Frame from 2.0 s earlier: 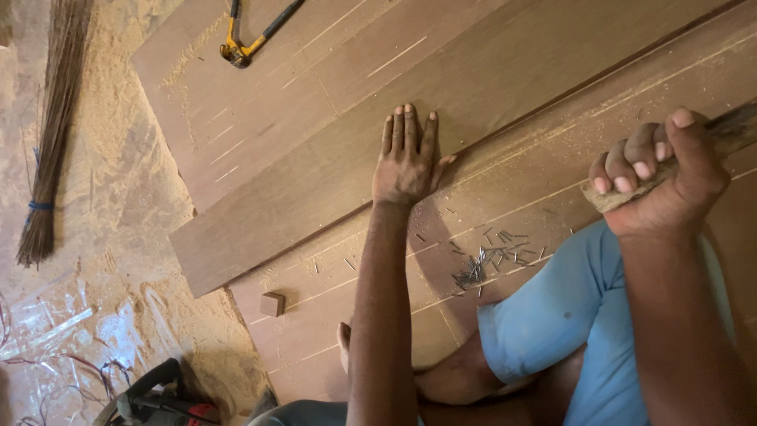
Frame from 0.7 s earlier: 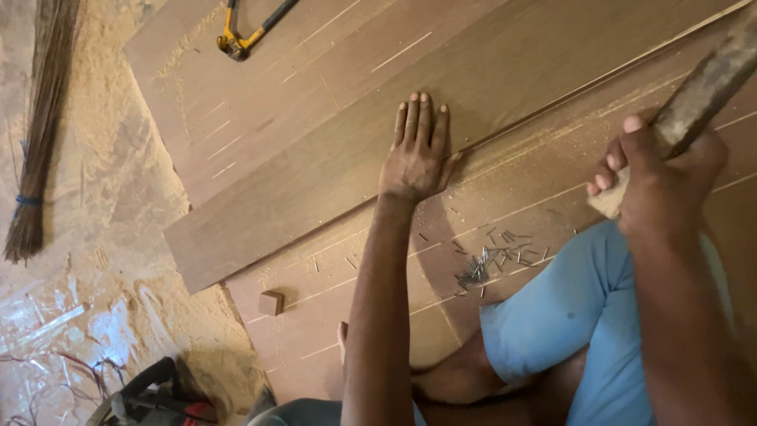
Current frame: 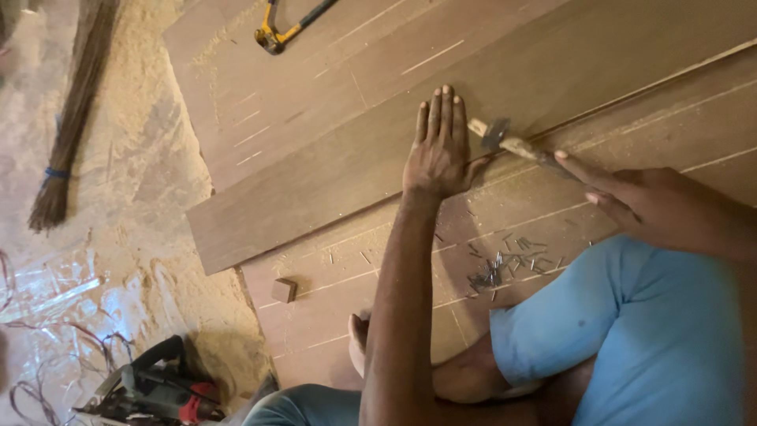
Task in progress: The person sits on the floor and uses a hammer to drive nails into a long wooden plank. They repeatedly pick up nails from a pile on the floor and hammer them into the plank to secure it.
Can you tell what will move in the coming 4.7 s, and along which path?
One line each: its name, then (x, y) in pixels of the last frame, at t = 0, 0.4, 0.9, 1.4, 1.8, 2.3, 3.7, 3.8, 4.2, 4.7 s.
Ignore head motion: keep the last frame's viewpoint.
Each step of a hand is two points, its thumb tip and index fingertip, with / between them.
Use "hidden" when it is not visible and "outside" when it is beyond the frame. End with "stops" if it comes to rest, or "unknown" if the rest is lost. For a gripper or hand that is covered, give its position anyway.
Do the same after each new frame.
wooden-handled hammer: (546, 161) (543, 151) (557, 152) (563, 154) (531, 193) (543, 185) (526, 170) (560, 180) (592, 151) (688, 121)
left hand: (494, 154)/(453, 95) (494, 149)/(447, 89) (494, 155)/(447, 94) (491, 154)/(446, 92) (488, 152)/(448, 96) (482, 155)/(448, 94) (478, 158)/(444, 91) (482, 162)/(445, 101) (493, 154)/(454, 106) (528, 248)/(515, 223)
right hand: (588, 209)/(557, 149) (605, 200)/(565, 150) (615, 203)/(583, 148) (556, 239)/(583, 169) (521, 240)/(549, 183) (527, 232)/(556, 176) (540, 236)/(550, 177) (541, 247)/(555, 197) (579, 224)/(620, 157) (635, 183)/(715, 133)

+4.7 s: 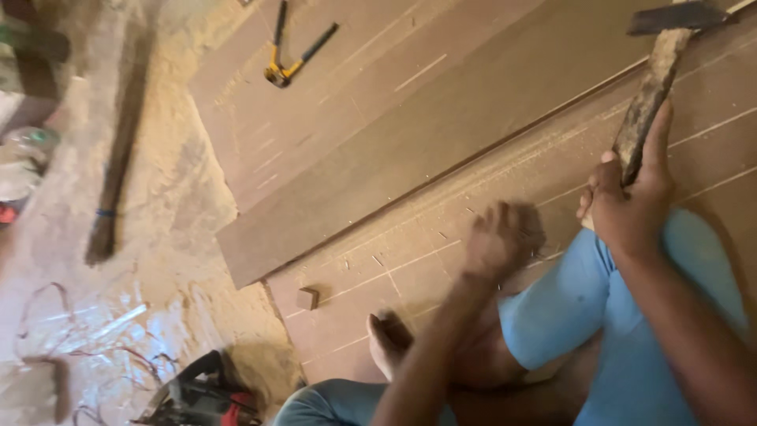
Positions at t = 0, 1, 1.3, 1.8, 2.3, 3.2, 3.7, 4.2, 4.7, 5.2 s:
wooden-handled hammer: (646, 104) (666, 117) (672, 115) (671, 108) (669, 102) (626, 113) (608, 120) (639, 122) outside (698, 117)
small metal nail: hidden hidden hidden (520, 220) (525, 205) (544, 110) (542, 114) hidden hidden hidden
left hand: (527, 236)/(513, 214) (511, 249)/(508, 236) (505, 239)/(498, 231) (518, 220)/(521, 214) (528, 199)/(530, 195) (547, 120)/(528, 90) (544, 120)/(517, 82) (538, 134)/(517, 72) (558, 125)/(537, 54) (552, 116)/(532, 58)
right hand: (607, 163)/(671, 112) (619, 161)/(695, 114) (621, 164)/(697, 115) (618, 160)/(695, 109) (617, 155)/(692, 105) (651, 175)/(651, 115) (637, 182)/(621, 123) (671, 185)/(670, 116) outside (696, 119)/(679, 140)

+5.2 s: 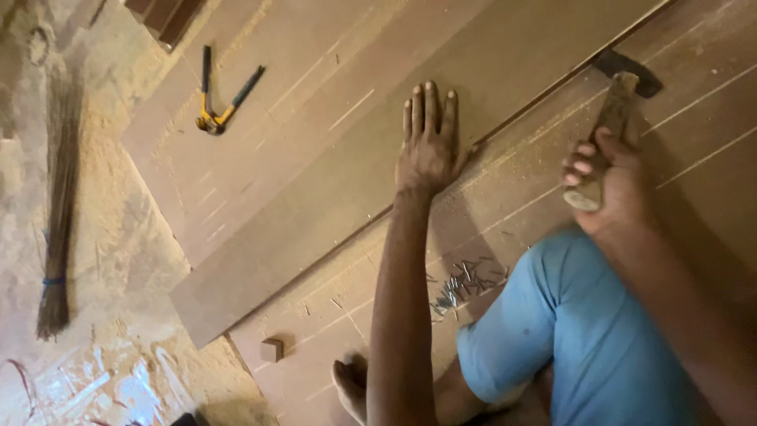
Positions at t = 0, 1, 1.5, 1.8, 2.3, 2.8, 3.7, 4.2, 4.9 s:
wooden-handled hammer: (608, 128) (642, 121) (606, 131) (624, 115) (582, 101) (611, 141) (600, 134) (539, 129) (528, 147)
left hand: (480, 143)/(449, 93) (477, 150)/(444, 97) (478, 146)/(445, 94) (477, 143)/(443, 93) (471, 140)/(443, 100) (474, 142)/(444, 97) (467, 142)/(443, 100) (476, 145)/(432, 96) (483, 147)/(423, 96)
right hand: (608, 129)/(597, 151) (623, 165)/(644, 112) (607, 134)/(602, 131) (618, 118)/(614, 114) (576, 178)/(606, 98) (599, 142)/(592, 145) (582, 146)/(581, 137) (571, 194)/(569, 122) (580, 204)/(552, 134)

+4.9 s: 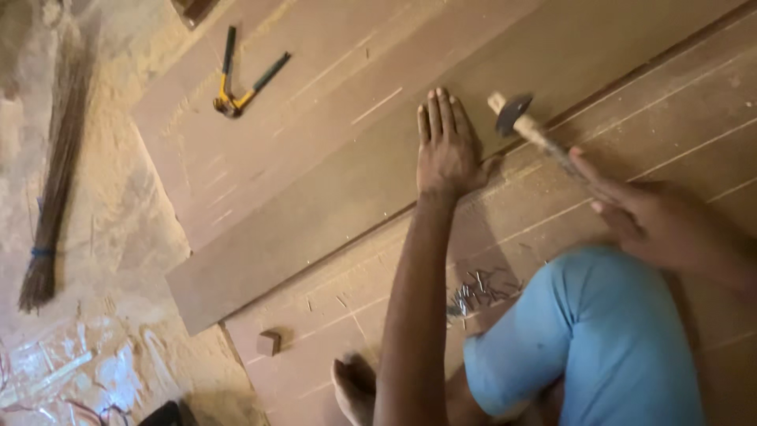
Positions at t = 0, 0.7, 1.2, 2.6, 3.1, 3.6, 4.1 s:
wooden-handled hammer: (556, 154) (564, 147) (598, 131) (617, 82) (706, 94) (670, 88) (567, 94)
left hand: (505, 150)/(452, 91) (500, 145)/(446, 85) (493, 149)/(441, 91) (502, 150)/(468, 110) (475, 190)/(480, 181) (478, 302)/(477, 287) (428, 225)/(433, 228)
right hand: (600, 216)/(584, 144) (608, 192)/(591, 142) (603, 205)/(582, 162) (585, 130)/(648, 54) (653, 120)/(747, 70) (625, 120)/(707, 62) (528, 147)/(583, 58)

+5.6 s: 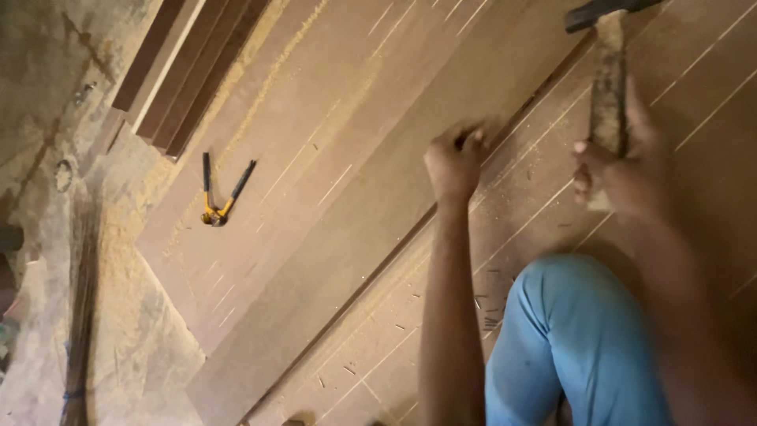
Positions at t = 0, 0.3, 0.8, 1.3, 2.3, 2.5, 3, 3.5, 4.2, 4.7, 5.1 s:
wooden-handled hammer: (609, 97) (629, 131) (580, 133) (566, 140) (528, 155) (525, 162) (558, 149) (614, 145) (530, 192) (527, 194) (568, 186)
small metal nail: (480, 133) (497, 125) (492, 135) (473, 156) (476, 153) (478, 154) hidden hidden hidden hidden hidden
left hand: (476, 131)/(476, 123) (494, 127)/(495, 121) (489, 134)/(488, 125) (473, 157)/(471, 148) (484, 156)/(451, 125) (481, 158)/(450, 126) (480, 167)/(450, 126) (478, 166)/(462, 141) (474, 171)/(466, 140) (473, 173)/(463, 143) (471, 166)/(458, 143)
right hand: (575, 146)/(625, 72) (617, 202)/(646, 119) (586, 211)/(606, 132) (583, 217)/(593, 142) (570, 208)/(551, 158) (571, 212)/(545, 159) (590, 211)/(582, 155) (619, 213)/(637, 142) (523, 193)/(524, 178) (528, 198)/(528, 178) (564, 200)/(566, 170)

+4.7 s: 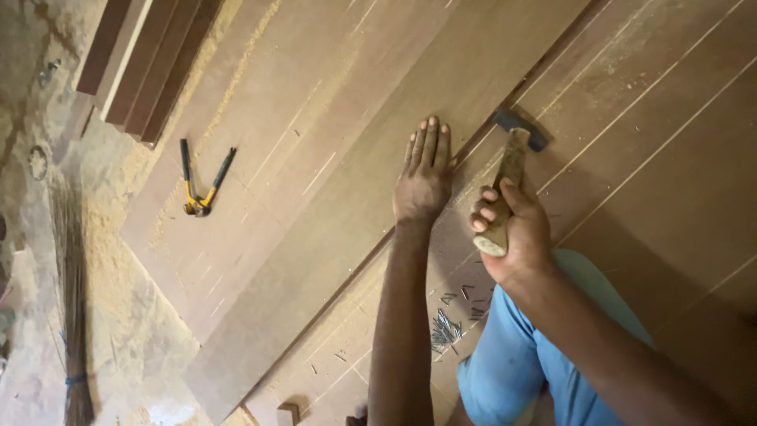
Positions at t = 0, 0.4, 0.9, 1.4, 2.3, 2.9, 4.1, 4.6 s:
wooden-handled hammer: (509, 180) (549, 169) (570, 129) (527, 137) (506, 155) (577, 141) (609, 176) (627, 167)
left hand: (454, 158)/(442, 126) (452, 150)/(437, 127) (466, 145)/(425, 119) (458, 142)/(422, 115) (465, 145)/(416, 126) (469, 147)/(419, 126) (434, 182)/(414, 160) (459, 292)/(455, 282)
right hand: (508, 184)/(509, 162) (545, 186)/(548, 152) (578, 201)/(595, 123) (556, 195)/(546, 132) (549, 204)/(525, 154) (571, 199)/(550, 160) (616, 211)/(611, 162) (624, 203)/(621, 159)

